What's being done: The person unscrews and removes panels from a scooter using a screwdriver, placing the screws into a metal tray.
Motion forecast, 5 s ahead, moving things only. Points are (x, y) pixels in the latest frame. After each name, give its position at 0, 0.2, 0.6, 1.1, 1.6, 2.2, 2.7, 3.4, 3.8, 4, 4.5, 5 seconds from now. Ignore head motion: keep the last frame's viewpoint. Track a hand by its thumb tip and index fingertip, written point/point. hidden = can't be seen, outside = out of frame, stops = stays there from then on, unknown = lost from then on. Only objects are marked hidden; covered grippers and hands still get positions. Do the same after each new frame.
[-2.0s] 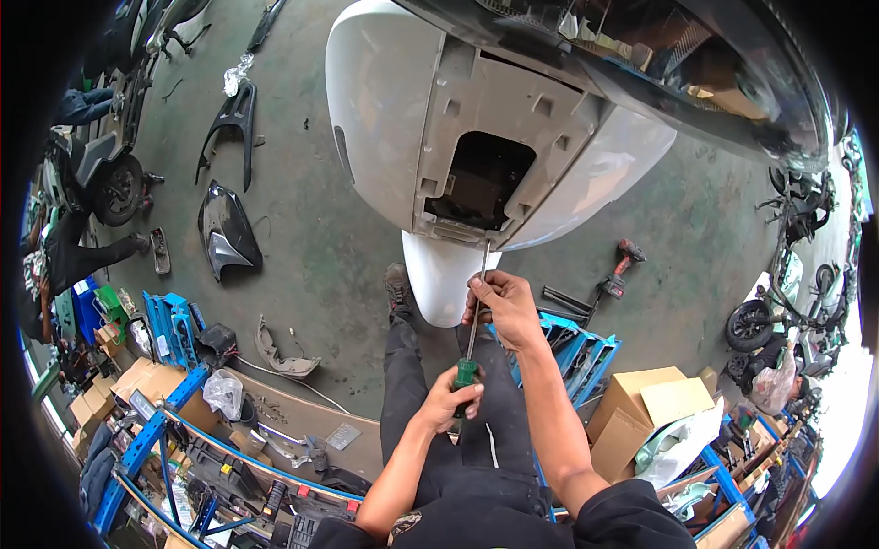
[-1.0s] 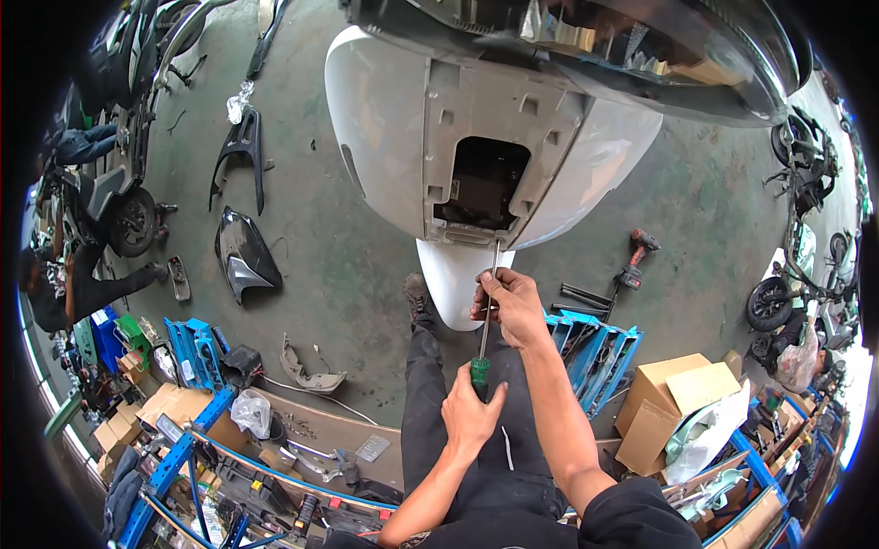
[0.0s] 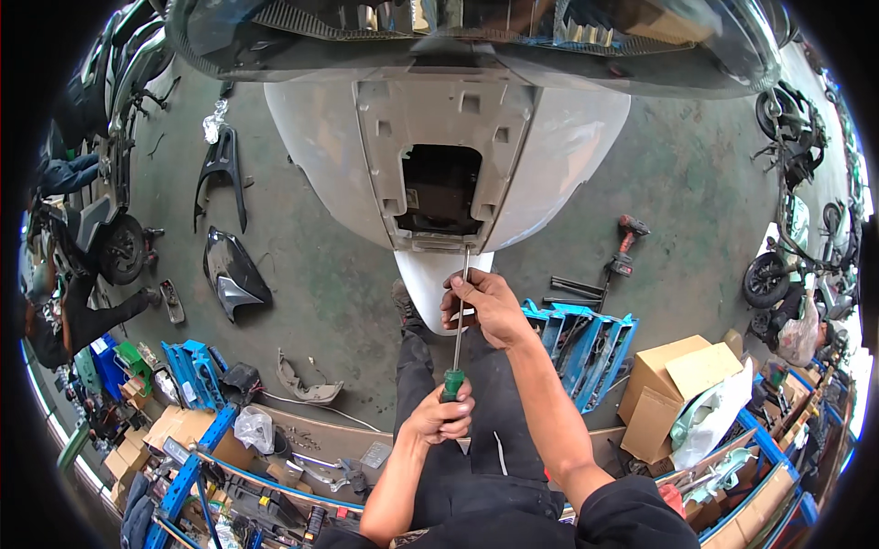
long screwdriver with green and black handle: (457, 346) (463, 344) (462, 342) (456, 342) (454, 343) (467, 337) (438, 335) (443, 331) (442, 332) (449, 332) (449, 329) (454, 334)
left hand: (466, 404)/(455, 402) (470, 398)/(472, 394) (486, 390)/(472, 387) (468, 381)/(452, 373) (465, 384)/(447, 370) (480, 373)/(477, 363) (432, 241)/(428, 229) (432, 241)/(431, 220) (433, 259)/(431, 220) (435, 263)/(432, 220) (430, 265)/(430, 216) (432, 263)/(437, 218)
right hand: (456, 277)/(448, 287) (460, 278)/(447, 287) (460, 278)/(450, 285) (459, 283)/(452, 288) (458, 279)/(454, 285) (492, 372)/(461, 368) (442, 377)/(439, 358) (453, 369)/(436, 356) (453, 371)/(444, 353) (441, 368)/(466, 353) (443, 364)/(465, 355) (454, 370)/(460, 360)

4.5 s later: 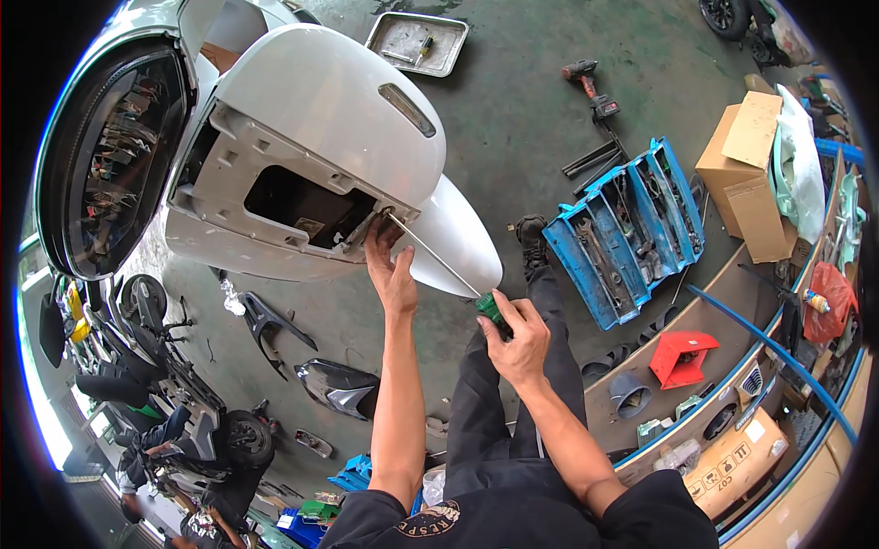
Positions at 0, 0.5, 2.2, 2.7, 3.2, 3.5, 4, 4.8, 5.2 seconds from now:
long screwdriver with green and black handle: (464, 284) (471, 285) (478, 262) (505, 282) (543, 231) (524, 156) (504, 100) (443, 341) (421, 316)
left hand: (409, 250)/(378, 217) (408, 247)/(383, 214) (397, 210)/(399, 213) (404, 221)/(403, 221) (526, 254)/(515, 249) (507, 262)/(500, 258) (499, 308)/(498, 307) (393, 280)/(404, 267) (374, 256)/(379, 245)
right hand: (483, 317)/(499, 294) (493, 315)/(500, 302) (478, 274)/(491, 273) (497, 296)/(518, 295) (520, 234)/(516, 245) (511, 147)/(502, 153) (495, 84)/(489, 93) (464, 361)/(457, 344) (431, 338)/(430, 324)

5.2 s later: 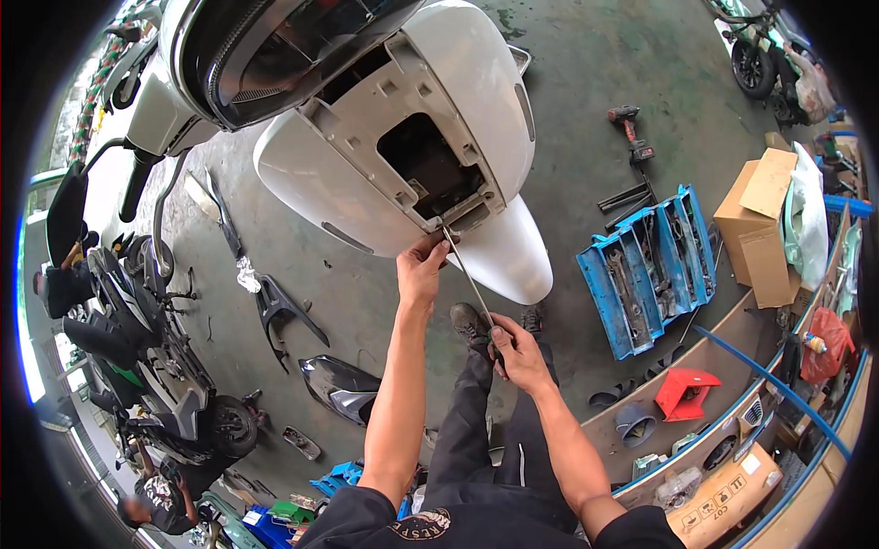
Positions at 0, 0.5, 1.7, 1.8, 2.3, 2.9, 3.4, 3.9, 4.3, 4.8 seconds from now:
long screwdriver with green and black handle: (483, 307) (495, 298) (523, 295) (520, 300) (505, 317) (524, 307) (523, 307) (516, 311) (500, 305) (498, 307)
left hand: (445, 242)/(450, 233) (444, 241)/(446, 233) (525, 330)/(538, 314) (520, 334)/(536, 319) (496, 354)/(518, 331) (509, 353)/(534, 339) (506, 348)/(531, 344) (509, 339)/(540, 321) (499, 355)/(518, 346) (555, 350)/(541, 345)
right hand: (495, 327)/(486, 319) (505, 320)/(502, 301) (521, 325)/(530, 331) (521, 327)/(532, 331) (518, 334)/(505, 339) (510, 343)/(523, 341) (507, 340)/(517, 343) (510, 332)/(521, 334) (482, 330)/(493, 340) (496, 327)/(492, 324)

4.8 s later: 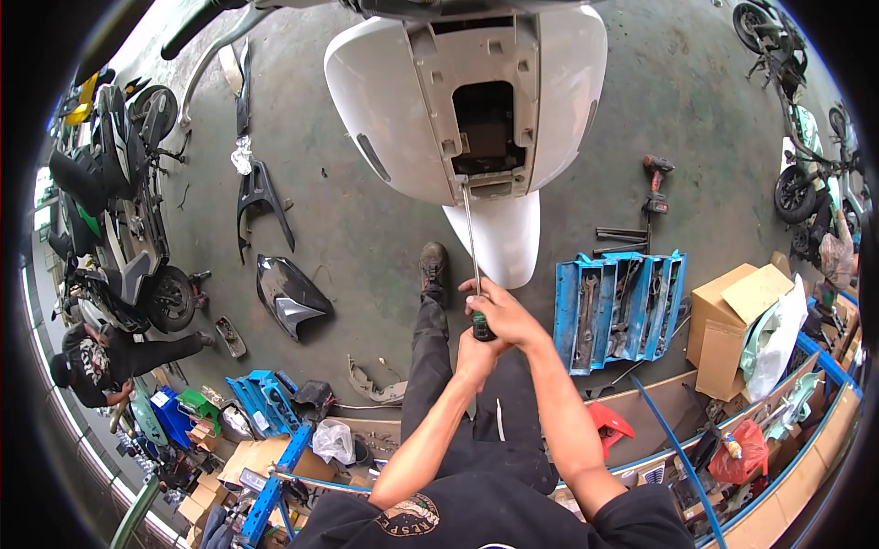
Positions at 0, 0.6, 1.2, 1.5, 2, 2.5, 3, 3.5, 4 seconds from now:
long screwdriver with green and black handle: (477, 279) (481, 286) (470, 278) (487, 275) (505, 267) (504, 259) (502, 257) (496, 264) (481, 271)
left hand: (511, 339)/(500, 329) (464, 328)/(472, 324) (494, 338)/(488, 327) (495, 323)/(508, 316) (509, 312)/(516, 304) (504, 309)/(507, 303) (502, 298)/(513, 297) (491, 298)/(515, 304) (494, 323)/(492, 308)
right hand: (469, 296)/(465, 292) (456, 300)/(469, 305) (461, 309)/(466, 283) (491, 286)/(489, 265) (493, 278)/(495, 251) (499, 254)/(498, 253) (496, 243)/(498, 242) (489, 243)/(484, 246) (474, 247)/(474, 256)

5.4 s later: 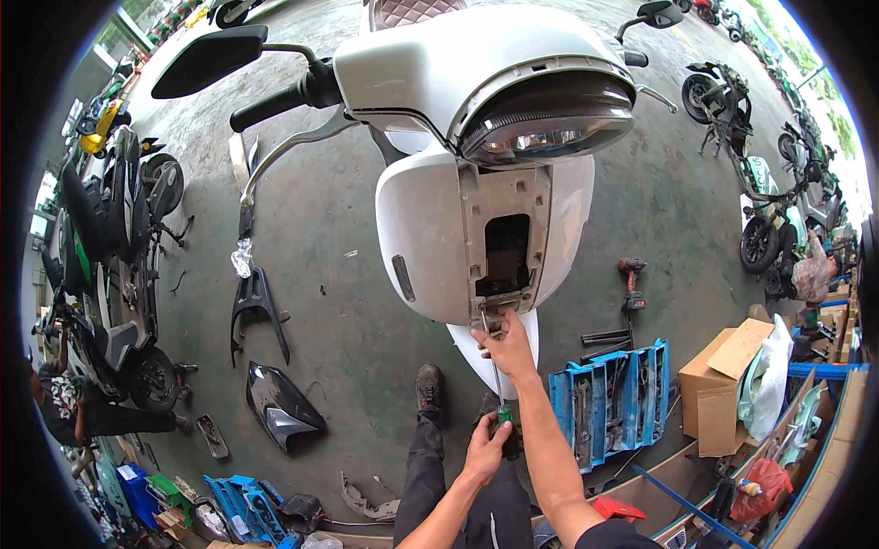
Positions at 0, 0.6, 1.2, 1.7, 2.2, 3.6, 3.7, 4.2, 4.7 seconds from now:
long screwdriver with green and black handle: (499, 384) (491, 389) (492, 390) (493, 391) (483, 404) (499, 460) (498, 462) (469, 435) (450, 433)
left hand: (506, 421)/(508, 412) (496, 423)/(505, 413) (496, 423)/(502, 412) (498, 424)/(504, 412) (491, 442)/(492, 430) (497, 482)/(482, 480) (496, 482)/(481, 480) (470, 461)/(456, 454) (438, 460)/(428, 442)
right hand: (477, 329)/(488, 320) (483, 310)/(485, 310) (484, 310)/(486, 311) (481, 315)/(487, 313) (480, 326)/(487, 331) (567, 219)/(568, 220) (564, 237)/(566, 237) (559, 462)/(564, 463) (549, 447)/(550, 443)

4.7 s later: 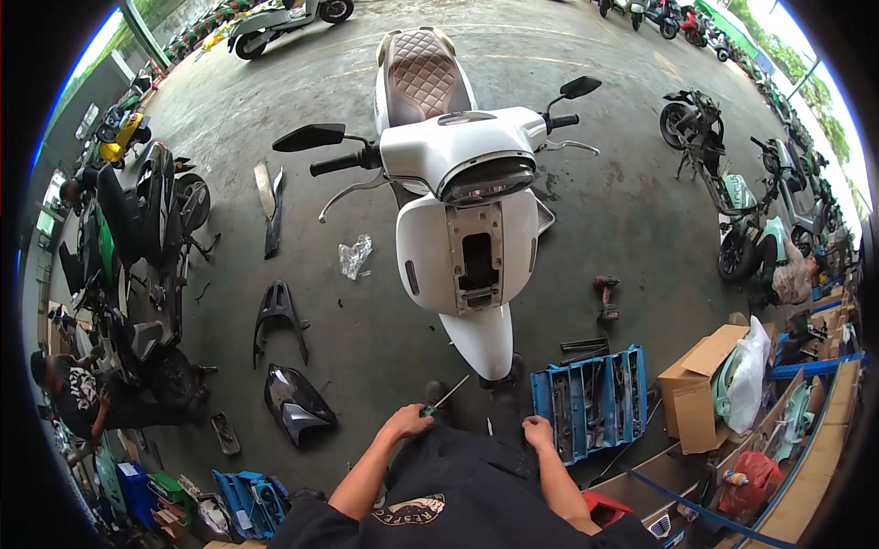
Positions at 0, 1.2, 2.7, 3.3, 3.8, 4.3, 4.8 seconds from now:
long screwdriver with green and black handle: (442, 399) (621, 373) (587, 191) (511, 234) (513, 246) stops
left hand: (432, 419)/(425, 408) (604, 206)/(590, 202) (599, 289)/(593, 284) (516, 252)/(507, 254) (493, 275)/(482, 271) (487, 270)/(481, 268) (488, 269)/(481, 266)
right hand: (524, 420)/(526, 419) (617, 366)/(613, 370) (596, 193)/(589, 192) (522, 229)/(516, 232) (526, 241)/(519, 244) stops

